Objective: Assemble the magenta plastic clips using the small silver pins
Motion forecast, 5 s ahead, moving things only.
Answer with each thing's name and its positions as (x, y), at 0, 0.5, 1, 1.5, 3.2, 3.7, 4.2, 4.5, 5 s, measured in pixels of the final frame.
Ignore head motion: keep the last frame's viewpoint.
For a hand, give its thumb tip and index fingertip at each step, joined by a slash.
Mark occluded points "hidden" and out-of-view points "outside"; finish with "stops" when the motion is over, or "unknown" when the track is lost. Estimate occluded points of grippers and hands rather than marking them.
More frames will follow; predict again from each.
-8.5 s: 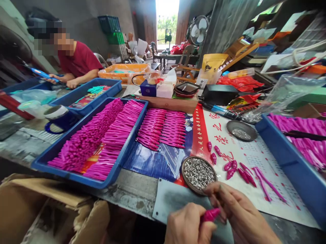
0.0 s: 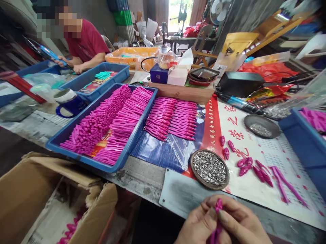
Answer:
magenta plastic clip: (218, 220) (219, 228) (218, 226) (212, 216) hidden hidden hidden hidden hidden
magenta plastic clip: hidden hidden hidden hidden hidden (193, 159) (227, 208) (224, 215) (232, 205)
left hand: (214, 205)/(229, 213) (212, 208)/outside (215, 207)/(230, 236) (211, 196)/(216, 234) (178, 138)/(186, 145) (189, 172)/(190, 162) (227, 206)/(240, 219) (236, 211)/(233, 214) (241, 201)/(230, 207)
right hand: (219, 209)/(210, 204) (228, 233)/(210, 205) (218, 211)/(211, 212) (217, 199)/(208, 195) (187, 111)/(189, 110) (207, 163)/(204, 165) (256, 199)/(223, 198) (255, 201)/(222, 186) (221, 181)/(220, 191)

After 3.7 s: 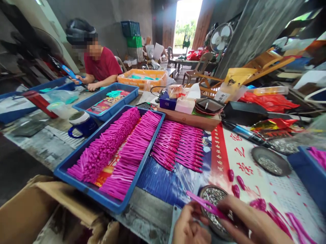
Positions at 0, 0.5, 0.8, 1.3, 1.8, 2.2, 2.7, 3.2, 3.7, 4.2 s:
magenta plastic clip: (206, 205) outside outside outside outside outside outside outside outside outside
left hand: (204, 223)/(202, 204) outside outside outside outside outside outside outside outside outside
right hand: (222, 213)/(220, 215) outside outside outside (235, 231)/outside (233, 230)/outside outside outside outside outside

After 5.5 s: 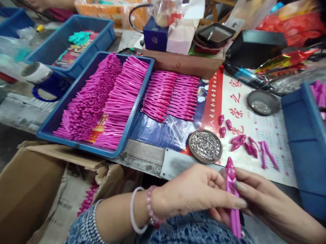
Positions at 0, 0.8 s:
magenta plastic clip: (233, 198) (234, 177)
left hand: (256, 207)/(236, 205) (245, 177)/(229, 183)
right hand: (232, 181)/(220, 183) (230, 164)/(229, 172)

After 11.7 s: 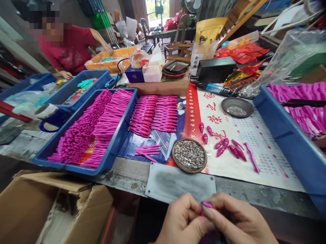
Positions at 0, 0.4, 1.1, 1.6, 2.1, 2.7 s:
magenta two-pronged clip body: (207, 216) (205, 223) (209, 215) (213, 202) (224, 184) (223, 182)
left hand: (215, 219)/(200, 220) (219, 210)/(204, 206) (219, 203)/(215, 205) (228, 201)/(213, 193) (229, 195)/(222, 192) (230, 194)/(221, 190)
right hand: (203, 209)/(206, 222) (199, 193)/(210, 206) (201, 184)/(209, 193) (209, 183)/(216, 191) (222, 186)/(224, 191) (219, 183)/(222, 189)

